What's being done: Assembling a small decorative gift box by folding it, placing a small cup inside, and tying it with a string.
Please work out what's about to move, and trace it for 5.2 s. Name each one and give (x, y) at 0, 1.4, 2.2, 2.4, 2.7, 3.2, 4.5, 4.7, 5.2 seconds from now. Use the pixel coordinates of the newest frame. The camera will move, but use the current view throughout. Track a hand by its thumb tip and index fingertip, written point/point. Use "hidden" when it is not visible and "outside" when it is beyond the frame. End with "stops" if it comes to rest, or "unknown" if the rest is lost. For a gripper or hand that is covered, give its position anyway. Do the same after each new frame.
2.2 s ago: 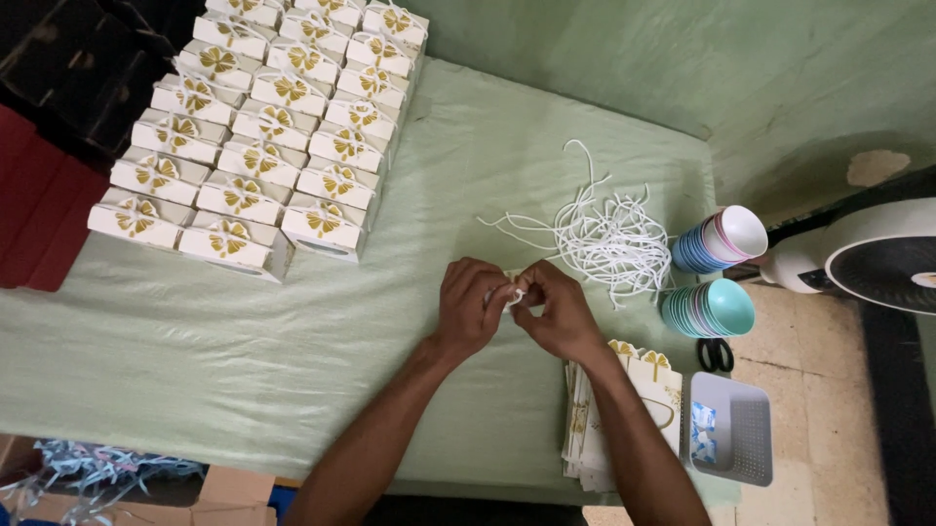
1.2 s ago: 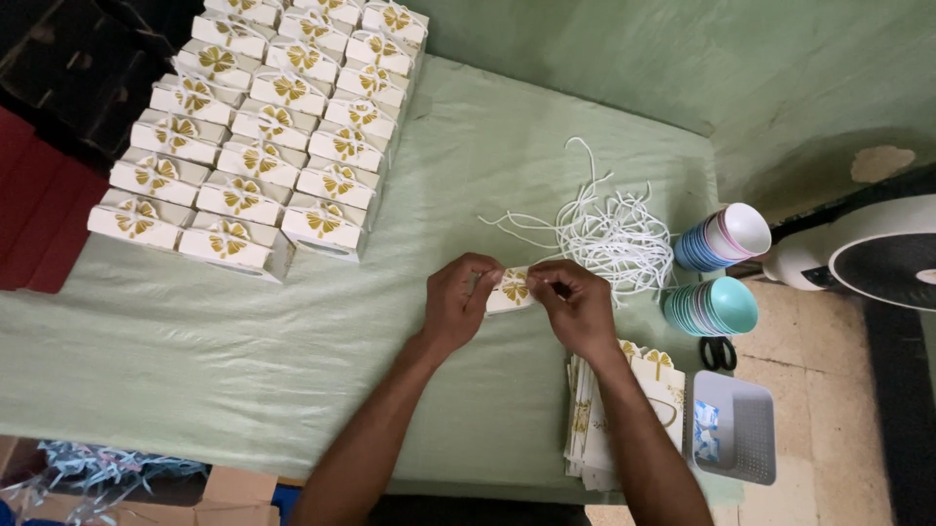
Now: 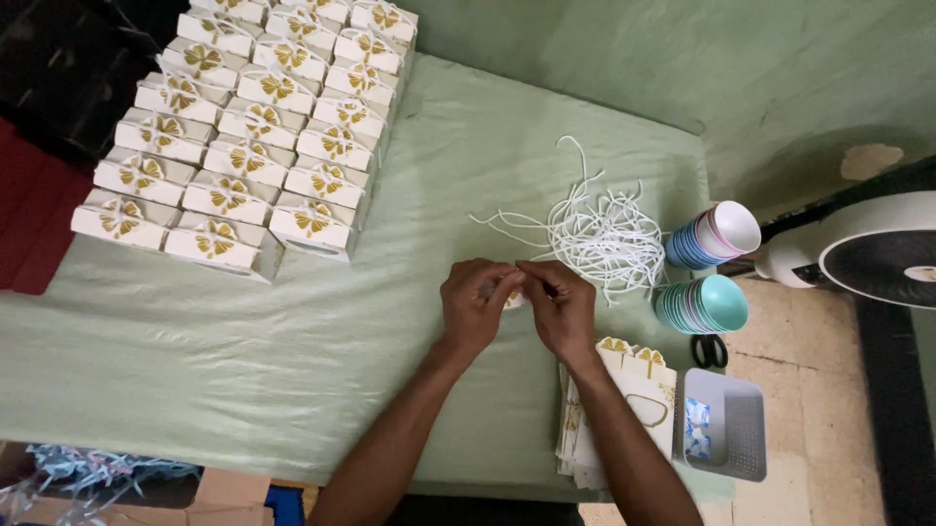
right hand: (524, 270)/(520, 262) (543, 274)/(542, 251) (514, 290)/(525, 288) (515, 292)/(519, 290) (533, 291)/(533, 293) (524, 304)/(510, 292) (510, 277)/(514, 271) stops

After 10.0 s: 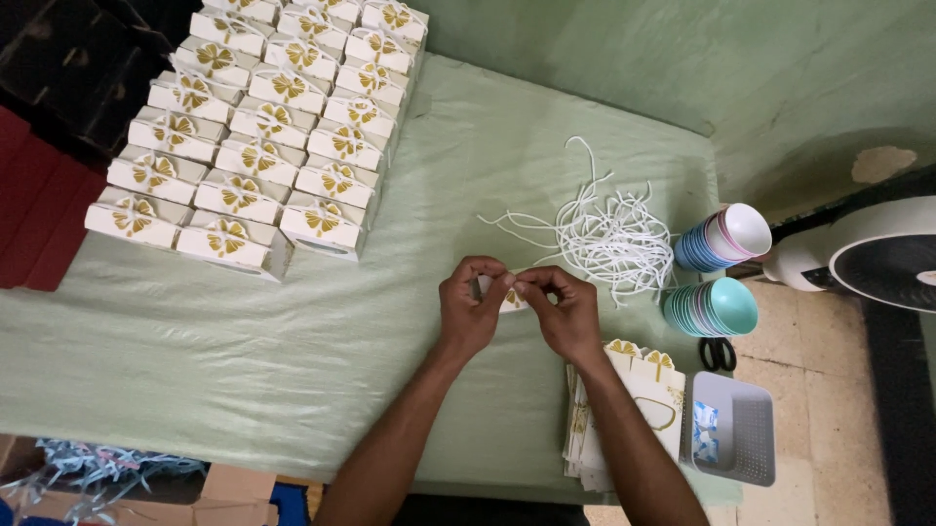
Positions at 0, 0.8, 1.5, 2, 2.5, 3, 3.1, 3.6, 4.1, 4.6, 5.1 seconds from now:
white gift box with gold bow print: (509, 294) (509, 294) (512, 295) (510, 294) (510, 295) (511, 285) (515, 285) (517, 288) (509, 285) (485, 297) (396, 308)
white string: (513, 281) (516, 282) (516, 287) (515, 288) (512, 288) (513, 282) (517, 282) (517, 283) (509, 278) (484, 290) (394, 299)
left hand: (509, 275)/(501, 272) (506, 275)/(504, 265) (509, 278)/(519, 276) (508, 279)/(514, 266) (508, 277)/(512, 264) (502, 270)/(500, 257) (501, 269)/(500, 256) (532, 307)/(509, 253) (506, 284)/(488, 252) (512, 325)/(445, 268) (423, 327)/(350, 284)
right hand: (517, 284)/(517, 278) (516, 290)/(511, 272) (519, 288)/(519, 279) (522, 286)/(509, 280) (515, 284)/(514, 285) (526, 285)/(526, 285) (531, 287)/(531, 287) (529, 313)/(546, 252) (510, 318)/(532, 273) (504, 323)/(512, 282) (494, 327)/(498, 291)

